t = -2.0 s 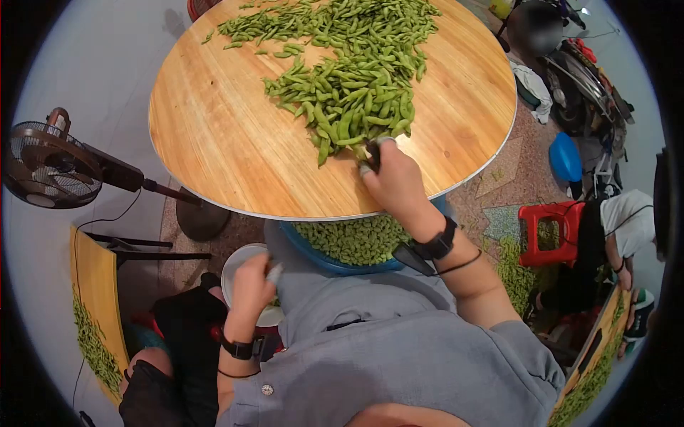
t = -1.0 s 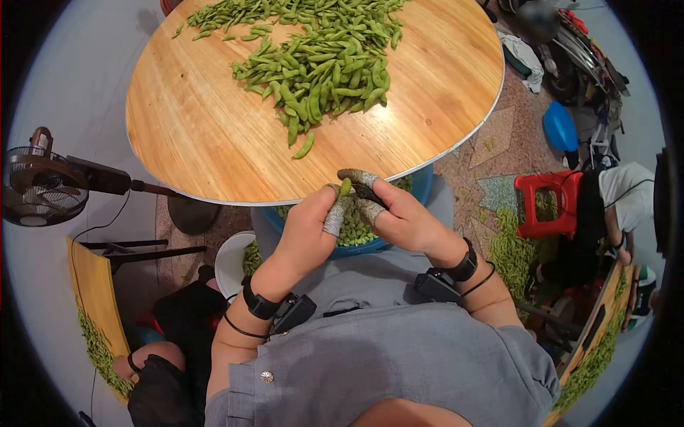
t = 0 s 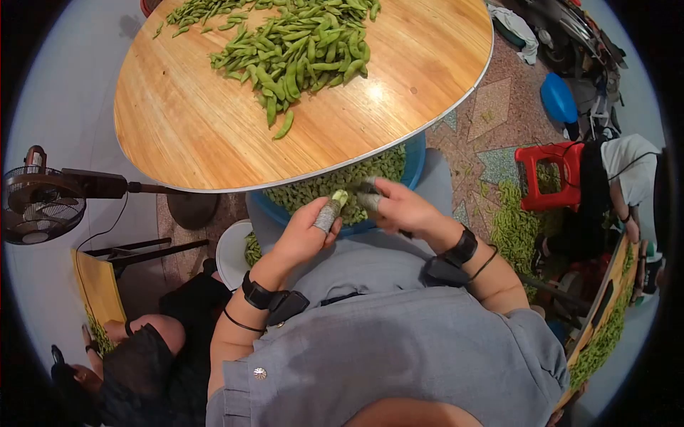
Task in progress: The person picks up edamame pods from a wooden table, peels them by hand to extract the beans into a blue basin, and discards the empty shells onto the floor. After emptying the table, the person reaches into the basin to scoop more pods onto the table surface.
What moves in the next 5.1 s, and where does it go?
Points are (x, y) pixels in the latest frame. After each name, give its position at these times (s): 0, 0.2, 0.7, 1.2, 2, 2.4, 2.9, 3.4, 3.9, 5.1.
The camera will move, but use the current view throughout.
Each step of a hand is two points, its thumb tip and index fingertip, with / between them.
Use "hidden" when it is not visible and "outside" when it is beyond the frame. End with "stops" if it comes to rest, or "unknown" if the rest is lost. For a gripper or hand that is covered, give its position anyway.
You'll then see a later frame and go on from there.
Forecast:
small black knife: (369, 190) (359, 191) (356, 192) (358, 183) (277, 110) (323, 129) (347, 163) (349, 163) (356, 178) (362, 189)
green edamame pod: (339, 199) (346, 213) (338, 206) (353, 207) hidden hidden hidden hidden hidden hidden
green edamame pod: (285, 125) (285, 125) (285, 125) (285, 125) (277, 129) (310, 144) (324, 153) (330, 161) (336, 177) (343, 202)
left hand: (334, 219)/(341, 217) (338, 234)/(352, 227) (327, 218)/(325, 213) (343, 207)/(350, 206) (258, 210)/(249, 203) (304, 170)/(302, 162) (323, 178)/(326, 171) (328, 177)/(324, 164) (335, 188)/(324, 180) (332, 214)/(338, 211)
right hand: (363, 201)/(354, 196) (350, 208)/(357, 196) (353, 202)/(352, 186) (353, 192)/(348, 195) (280, 128)/(294, 117) (314, 151)/(320, 138) (353, 180)/(328, 154) (354, 179)/(329, 162) (358, 192)/(338, 181) (354, 200)/(358, 192)

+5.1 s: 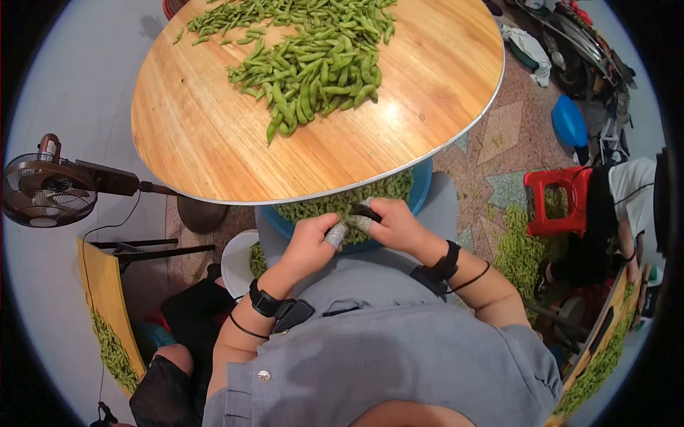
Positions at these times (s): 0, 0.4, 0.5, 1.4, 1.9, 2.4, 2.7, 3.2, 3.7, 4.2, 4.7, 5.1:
small black knife: (366, 211) (365, 210) (371, 200) (374, 191) (374, 192) (362, 208) (361, 207) (359, 211) (371, 211) (359, 210) (369, 191) (374, 113)
green edamame pod: (347, 222) (349, 227) (329, 221) hidden hidden hidden hidden hidden hidden hidden hidden hidden
green edamame pod: hidden hidden hidden (352, 195) (341, 192) (343, 199) (342, 202) (342, 207) (352, 224) (347, 221) (306, 224) hidden
left hand: (336, 234)/(342, 231) (340, 240)/(345, 243) (319, 236)/(318, 237) (337, 200)/(347, 209) (334, 208)/(342, 209) (340, 215)/(350, 213) (336, 219)/(332, 208) (332, 212)/(332, 214) (340, 241)/(344, 242) (341, 240)/(338, 233) (295, 249)/(304, 245) (250, 264)/(246, 258)
right hand: (357, 221)/(362, 214) (358, 219)/(366, 220) (372, 211)/(378, 202) (378, 197)/(369, 182) (366, 205)/(355, 183) (373, 229)/(355, 223) (363, 219)/(346, 207) (360, 223)/(342, 215) (364, 224)/(364, 210) (364, 217)/(367, 208) (362, 203)/(372, 192) (361, 127)/(380, 116)

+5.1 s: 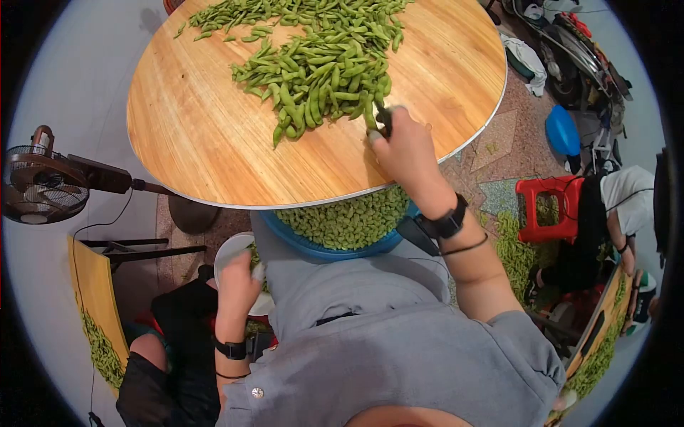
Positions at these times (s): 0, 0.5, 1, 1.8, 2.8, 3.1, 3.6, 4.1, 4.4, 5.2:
small black knife: (385, 121) (392, 200) (372, 209) (370, 215) (372, 214) (369, 211) (368, 219) (361, 218) (364, 219) (385, 122)
green edamame pod: (370, 117) (362, 191) (350, 205) (352, 215) (356, 232) (348, 227) (344, 235) (344, 244) hidden hidden
green edamame pod: hidden (360, 108) (360, 108) (360, 108) (360, 108) (360, 108) (360, 108) (360, 108) (360, 108) (353, 136)
left hand: (250, 270)/(246, 263) (357, 209)/(365, 198) (350, 220)/(353, 213) (351, 231)/(352, 229) (346, 240)/(356, 240) (340, 227)/(339, 240) (344, 235)/(338, 236) (335, 233)/(344, 238) (304, 228)/(303, 230) (325, 213)/(328, 200)
right hand: (371, 134)/(390, 124) (376, 217)/(373, 195) (380, 229)/(363, 221) (373, 227)/(354, 220) (362, 221)/(361, 229) (362, 213)/(359, 222) (351, 230)/(349, 233) (349, 234)/(353, 227) (367, 229)/(370, 217) (369, 137)/(367, 129)

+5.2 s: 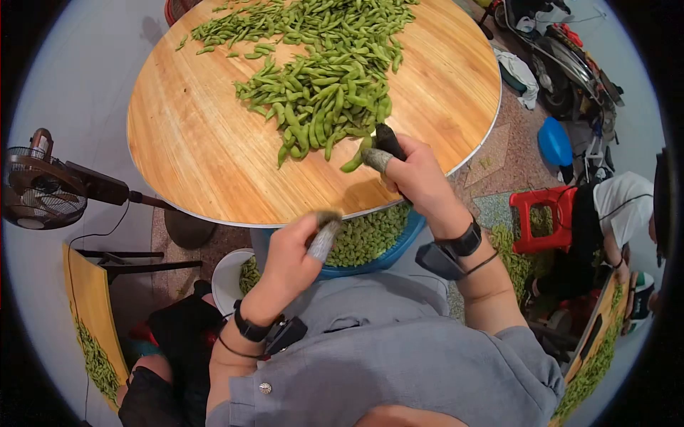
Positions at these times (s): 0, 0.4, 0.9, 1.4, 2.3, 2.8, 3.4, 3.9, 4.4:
small black knife: (389, 145) (388, 187) (376, 221) (373, 226) (379, 240) (365, 241) (362, 236) (366, 231) (339, 157)
green edamame pod: (357, 157) (343, 207) (344, 211) (349, 221) (350, 239) (354, 254) (346, 250) (352, 253) hidden
left hand: (332, 232)/(334, 219) (345, 229)/(347, 215) (343, 232)/(349, 226) (350, 238)/(346, 229) (347, 247)/(354, 250) (344, 272)/(348, 276) (339, 254)/(338, 254) (348, 250)/(355, 250) (245, 283)/(238, 281)
right hand: (374, 159)/(372, 151) (375, 195)/(366, 195) (380, 233)/(361, 213) (376, 244)/(359, 233) (385, 250)/(366, 241) (364, 260)/(372, 243) (356, 248)/(358, 237) (360, 249)/(359, 242) (328, 173)/(339, 161)

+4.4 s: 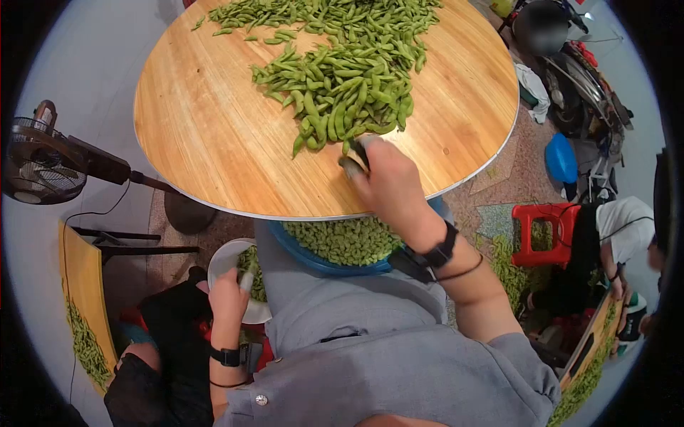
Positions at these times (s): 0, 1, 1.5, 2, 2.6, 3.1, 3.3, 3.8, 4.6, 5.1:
small black knife: (360, 153) (390, 223) (387, 235) (382, 238) (382, 241) (388, 239) (388, 239) (387, 237) (385, 234) (379, 124)
green edamame pod: (346, 147) (351, 216) (360, 230) (356, 228) (359, 235) (366, 235) (368, 232) (358, 235) (331, 243) hidden
left hand: (245, 275)/(238, 273) (350, 237)/(358, 231) (345, 256)/(348, 247) (352, 250)/(356, 238) (360, 246)/(359, 248) (348, 253)/(351, 246) (356, 254)/(359, 249) (349, 241)/(355, 247) (324, 263)/(324, 250) (272, 277)/(267, 267)
right hand: (348, 168)/(360, 157) (390, 240)/(371, 216) (389, 250)/(367, 232) (381, 253)/(363, 242) (384, 248)/(371, 244) (384, 252)/(375, 243) (388, 253)/(373, 246) (381, 250)/(371, 240) (388, 241)/(391, 232) (378, 135)/(389, 127)

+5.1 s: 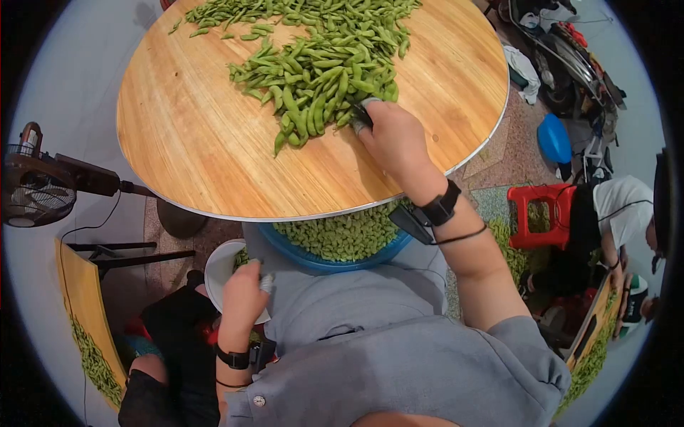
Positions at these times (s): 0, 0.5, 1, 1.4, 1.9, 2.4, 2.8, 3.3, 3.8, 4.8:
small black knife: (362, 114) (367, 216) (357, 130) (361, 156) (338, 234) (363, 234) (366, 229) (374, 233) (389, 235) (349, 123)
green edamame pod: hidden (344, 222) (264, 247) (274, 247) hidden hidden hidden hidden hidden hidden
green edamame pod: hidden hidden hidden (336, 165) (323, 253) (337, 224) (345, 224) (353, 232) (353, 227) hidden
left hand: (265, 280)/(259, 269) (342, 218)/(353, 211) (262, 252)/(269, 236) (271, 253)/(280, 236) (314, 270)/(311, 253) (328, 240)/(336, 227) (335, 240)/(334, 227) (343, 241)/(341, 233) (346, 248)/(349, 248) (232, 282)/(228, 272)
right hand: (362, 126)/(373, 117) (364, 232)/(360, 218) (355, 138)/(360, 124) (354, 170)/(358, 159) (344, 250)/(348, 236) (365, 250)/(347, 229) (368, 245)/(349, 229) (373, 248)/(355, 238) (379, 250)/(364, 229) (359, 139)/(366, 131)

